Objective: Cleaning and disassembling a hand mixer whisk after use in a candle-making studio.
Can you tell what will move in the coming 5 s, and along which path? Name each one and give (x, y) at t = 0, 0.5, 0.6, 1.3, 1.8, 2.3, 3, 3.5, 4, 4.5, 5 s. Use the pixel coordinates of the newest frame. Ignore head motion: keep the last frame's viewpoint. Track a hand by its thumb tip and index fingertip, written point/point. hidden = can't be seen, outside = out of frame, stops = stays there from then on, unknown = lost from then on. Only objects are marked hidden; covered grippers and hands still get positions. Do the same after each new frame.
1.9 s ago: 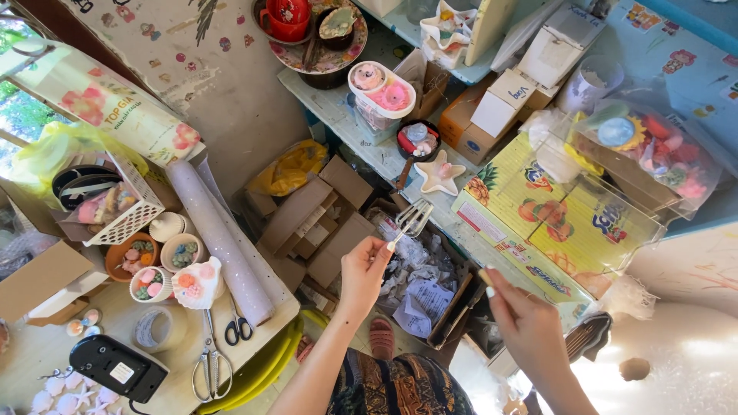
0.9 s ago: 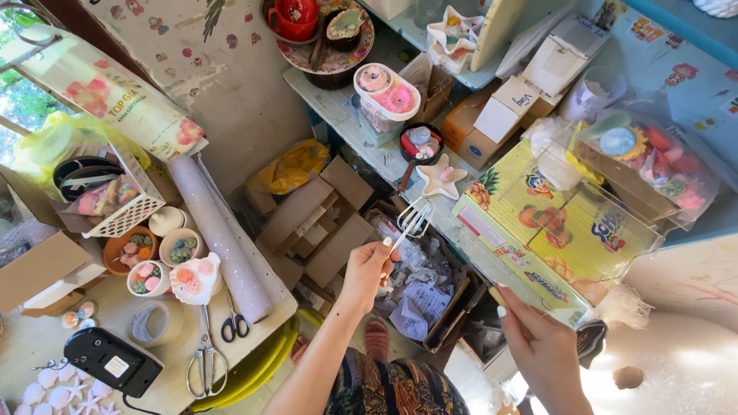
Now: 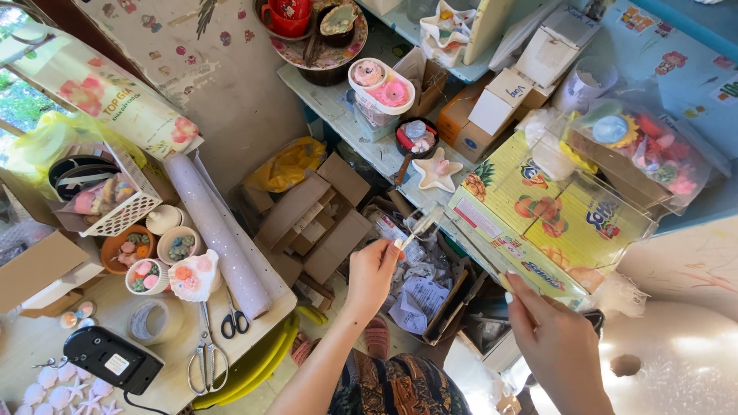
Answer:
metal whisk beater: (417, 228) (421, 235) (420, 236) (409, 224) (421, 230) (417, 227) (392, 218) (405, 233) (368, 219) stops
wooden-handled knife: (498, 274) (469, 286) (463, 289) (502, 276) (491, 264) (512, 274) (470, 263) (437, 244) (473, 241) (446, 271) (438, 269)
crumpled white tissue: hidden hidden hidden hidden hidden hidden hidden (419, 257) (430, 258) (428, 239) (423, 232)
left hand: (397, 244)/(399, 259) (403, 254)/(398, 253) (399, 258)/(395, 258) (392, 245)/(388, 246) (407, 249)/(398, 252) (402, 251)/(396, 250) (386, 238)/(393, 250) (404, 238)/(409, 249) (406, 250)/(388, 256) (404, 237)/(385, 248) (385, 219)/(400, 226)
right hand: (515, 304)/(512, 273) (487, 312)/(481, 287) (490, 303)/(479, 287) (516, 303)/(516, 275) (502, 288)/(499, 262) (531, 300)/(529, 275) (485, 288)/(467, 279) (427, 269)/(433, 263) (449, 268)/(453, 269) (447, 293)/(438, 302) (438, 291)/(434, 301)

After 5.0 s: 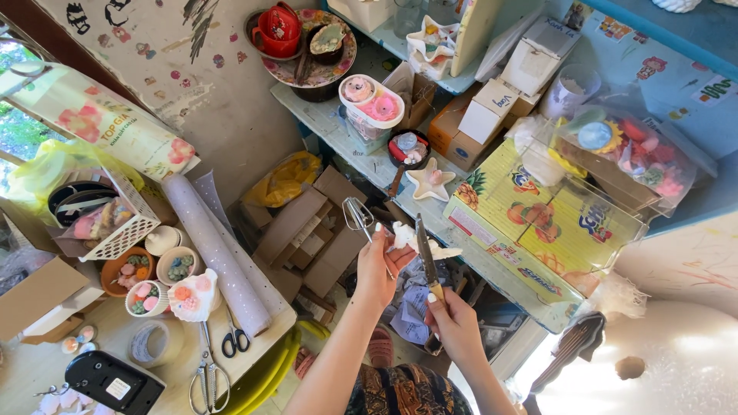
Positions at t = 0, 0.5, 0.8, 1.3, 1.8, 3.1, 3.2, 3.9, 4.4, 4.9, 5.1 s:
metal whisk beater: (362, 224) (371, 226) (368, 226) (369, 233) (319, 206) outside outside outside outside outside (137, 381)
wooden-handled knife: (431, 277) (425, 289) (422, 296) (428, 307) (442, 332) outside outside outside outside hidden hidden
crumpled white tissue: (415, 241) (424, 258) (422, 263) (424, 263) (374, 226) outside outside outside outside outside (251, 342)
left hand: (378, 229)/(393, 236) (406, 251)/(391, 249) (405, 257)/(387, 251) (408, 257)/(388, 255) (355, 221)/(341, 226) outside outside outside outside outside outside
right hand: (432, 298)/(428, 309) (424, 306)/(425, 315) (422, 314)/(426, 324) (429, 329)/(434, 335) (441, 347)/(447, 335) outside outside outside outside outside (253, 363)/(255, 344)

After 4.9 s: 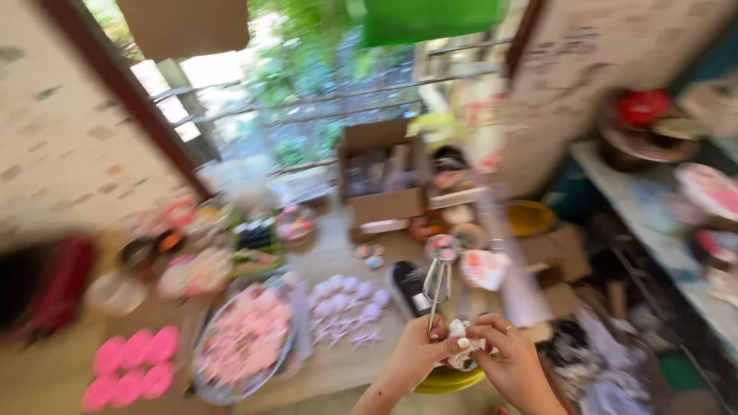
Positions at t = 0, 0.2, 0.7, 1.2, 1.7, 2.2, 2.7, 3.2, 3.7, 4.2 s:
metal whisk beater: (436, 290) (547, 283) (690, 295) (729, 299) (718, 292) outside outside outside outside (735, 319)
crumpled white tissue: (461, 344) (598, 311) (697, 283) outside (711, 291) (713, 322) outside outside outside outside
left hand: (460, 341)/(442, 342) (539, 312)/(533, 330) (678, 309)/(658, 327) (714, 300)/(685, 322) (718, 295)/(683, 310) (722, 313)/(697, 319) (734, 323)/(704, 331) (735, 318)/(704, 317) (720, 317)/(687, 316) (727, 306)/(694, 307)
right hand: (474, 352)/(466, 332) (594, 327)/(599, 314) (702, 294)/(701, 283) outside (721, 299)/(705, 301) (721, 327)/(713, 329) outside outside outside outside

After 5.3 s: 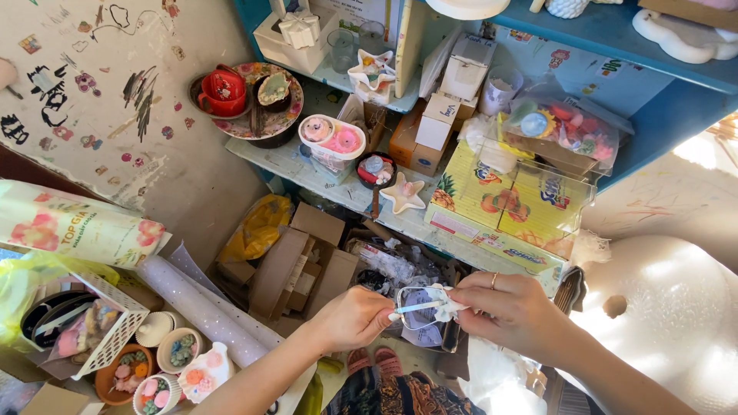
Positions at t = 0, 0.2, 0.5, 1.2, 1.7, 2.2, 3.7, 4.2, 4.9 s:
metal whisk beater: (417, 307) (414, 303) (411, 293) (412, 300) (429, 287) (425, 262) (442, 254) stops
crumpled white tissue: (444, 302) (440, 299) (440, 289) (453, 286) (451, 264) (466, 253) (458, 235) (450, 230) (429, 270)
left hand: (397, 312)/(376, 320) (391, 309)/(375, 314) (391, 300)/(372, 306) (394, 300)/(383, 302) (415, 306)/(398, 342) (414, 275)/(404, 301) (423, 283)/(419, 298) (416, 285)/(414, 288) (411, 284)/(407, 283)
right hand: (459, 319)/(452, 298) (455, 311)/(450, 294) (450, 296)/(448, 283) (466, 294)/(459, 274) (457, 281)/(458, 265) (487, 252)/(480, 243) (468, 238)/(460, 240) (461, 239)/(458, 219) (446, 258)/(436, 259)

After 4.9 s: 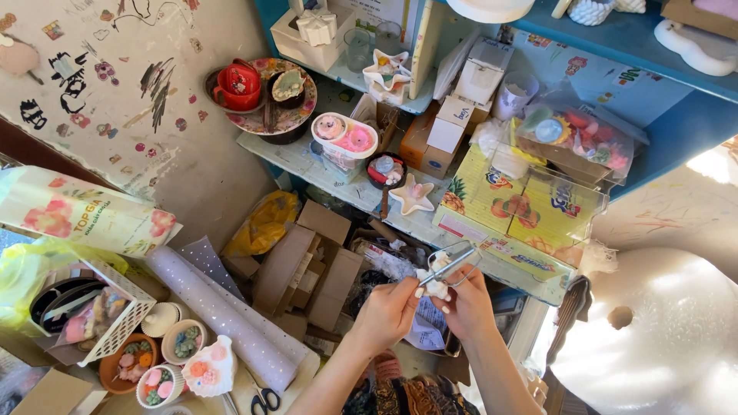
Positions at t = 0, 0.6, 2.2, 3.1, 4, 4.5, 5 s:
metal whisk beater: (445, 267) (434, 257) hidden hidden (428, 353) outside outside
crumpled white tissue: (436, 280) (468, 254) hidden hidden hidden hidden hidden
flat white tissue sheet: hidden hidden hidden (333, 293) (486, 359) outside outside
right hand: (453, 268)/(443, 269) (476, 253)/(465, 254) (237, 247)/(231, 243) (340, 289)/(344, 286) (545, 400)/(528, 387) outside outside

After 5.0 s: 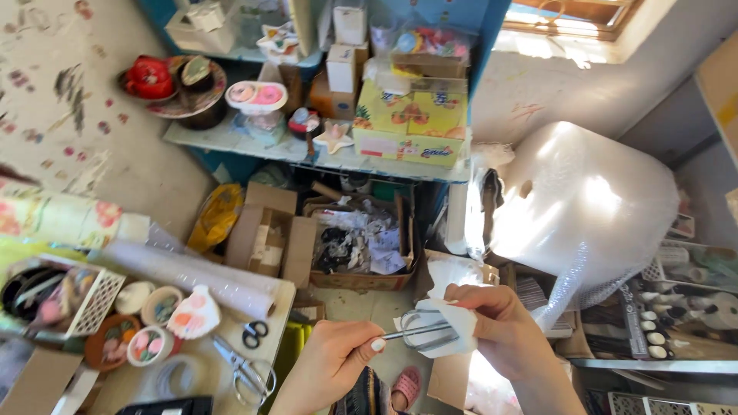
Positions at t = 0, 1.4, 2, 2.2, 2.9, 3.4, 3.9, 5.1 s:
metal whisk beater: (422, 330) outside outside outside outside outside outside outside
flat white tissue sheet: (450, 317) outside outside outside outside outside outside hidden
black and white hand mixer: (167, 408) (167, 408) (167, 408) (167, 408) (167, 408) (167, 408) (167, 408) outside
left hand: (383, 340)/(378, 340) outside outside outside outside outside outside outside
right hand: (470, 320)/(455, 312) outside outside outside outside outside outside outside

